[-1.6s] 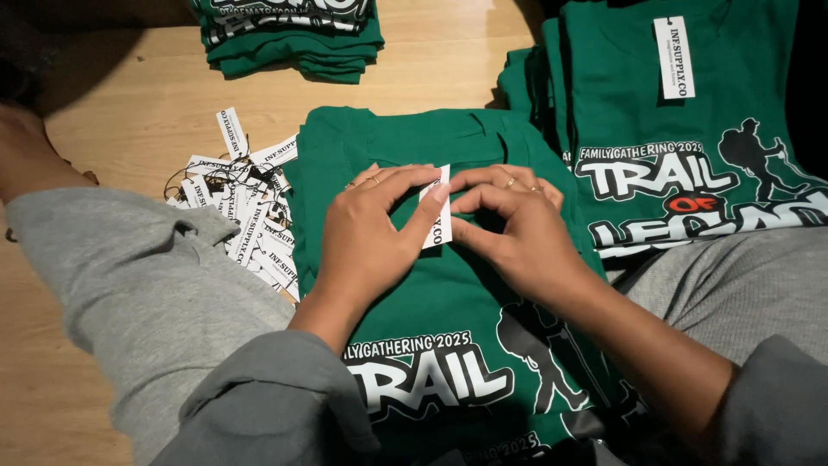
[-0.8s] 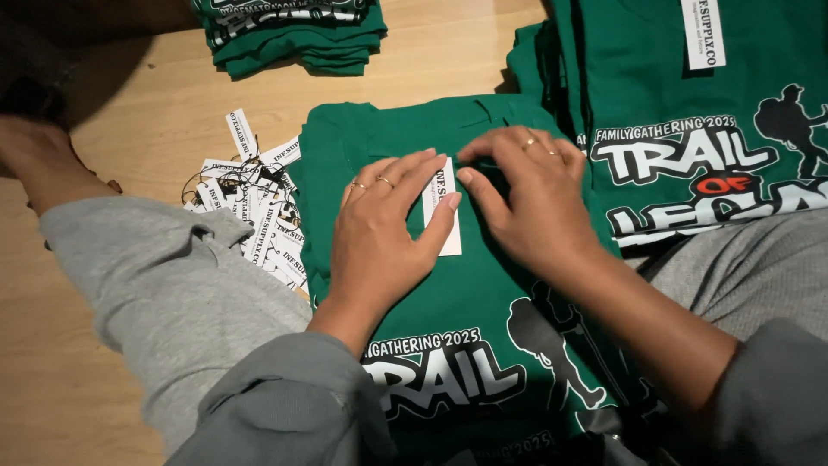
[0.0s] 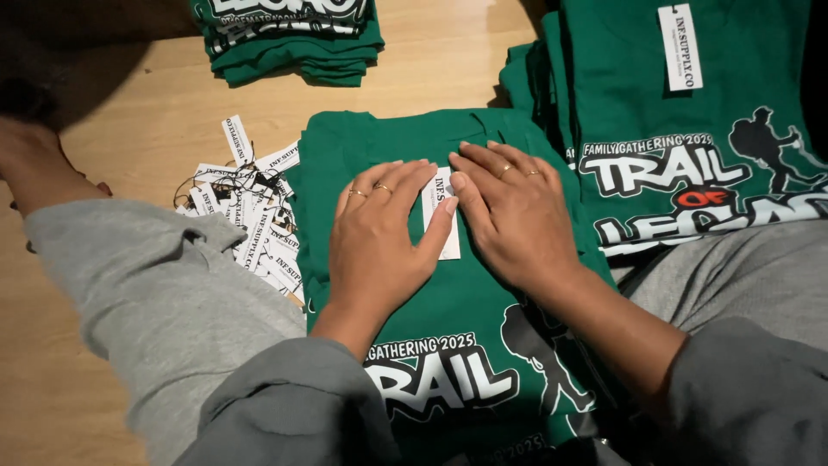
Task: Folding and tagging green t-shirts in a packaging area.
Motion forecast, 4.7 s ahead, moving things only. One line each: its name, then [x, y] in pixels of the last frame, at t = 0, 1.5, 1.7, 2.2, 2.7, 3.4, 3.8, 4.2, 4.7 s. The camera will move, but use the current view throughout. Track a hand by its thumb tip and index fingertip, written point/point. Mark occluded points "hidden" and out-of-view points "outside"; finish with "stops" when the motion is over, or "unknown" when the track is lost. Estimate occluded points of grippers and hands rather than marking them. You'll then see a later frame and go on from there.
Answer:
left hand: [448, 206]/[433, 175] [429, 197]/[432, 176] [428, 201]/[431, 179] [404, 137]/[412, 127] [426, 153]/[424, 145] [421, 147]/[424, 146] [434, 146]/[430, 143] [422, 144]/[428, 143] [430, 147]/[430, 144]
right hand: [457, 177]/[452, 161] [474, 185]/[451, 185] [471, 180]/[444, 170] [465, 134]/[458, 145] [447, 158]/[440, 145] [458, 145]/[455, 144] [468, 149]/[458, 144] [475, 160]/[455, 145] [468, 155]/[455, 144]

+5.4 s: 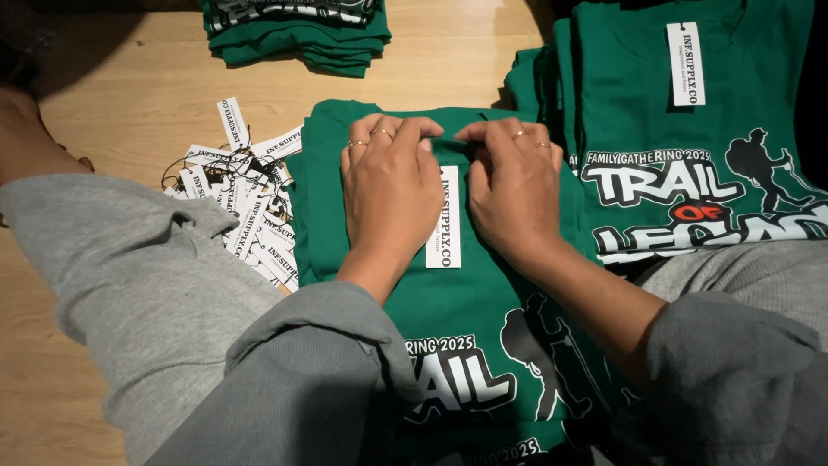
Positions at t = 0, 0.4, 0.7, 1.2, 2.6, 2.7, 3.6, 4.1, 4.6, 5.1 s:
left hand: [427, 144]/[439, 136] [433, 139]/[439, 138] [446, 142]/[441, 142] [430, 143]/[436, 137] [439, 144]/[441, 140] [433, 140]/[441, 138] [431, 138]/[440, 135] [438, 139]/[440, 137] [439, 131]/[443, 125] [493, 297]/[463, 172]
right hand: [484, 159]/[464, 144] [471, 146]/[466, 142] [458, 152]/[458, 144] [461, 149]/[459, 139] [458, 149]/[467, 142] [459, 150]/[467, 142] [462, 145]/[472, 141] [475, 139]/[476, 139] [474, 141]/[479, 147] [496, 199]/[475, 186]

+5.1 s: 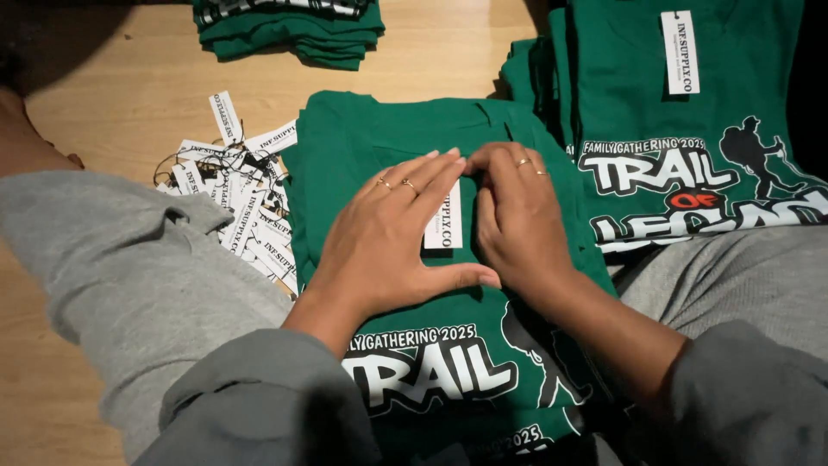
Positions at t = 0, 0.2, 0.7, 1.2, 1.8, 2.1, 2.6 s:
white INF.SUPPLY.CO hang tag: [446, 212] [443, 208] [433, 196] [436, 202] [449, 205] stops
left hand: [494, 284]/[462, 160] [473, 232]/[459, 160] [459, 211]/[443, 152] [462, 233]/[454, 160] [431, 188]/[431, 143] [377, 177]/[370, 146] [335, 161]/[325, 136]
right hand: [495, 187]/[474, 174] [493, 184]/[473, 173] [488, 192]/[454, 169] [495, 196]/[463, 188] [495, 176]/[471, 150] [507, 174]/[508, 147] [552, 148]/[549, 154]

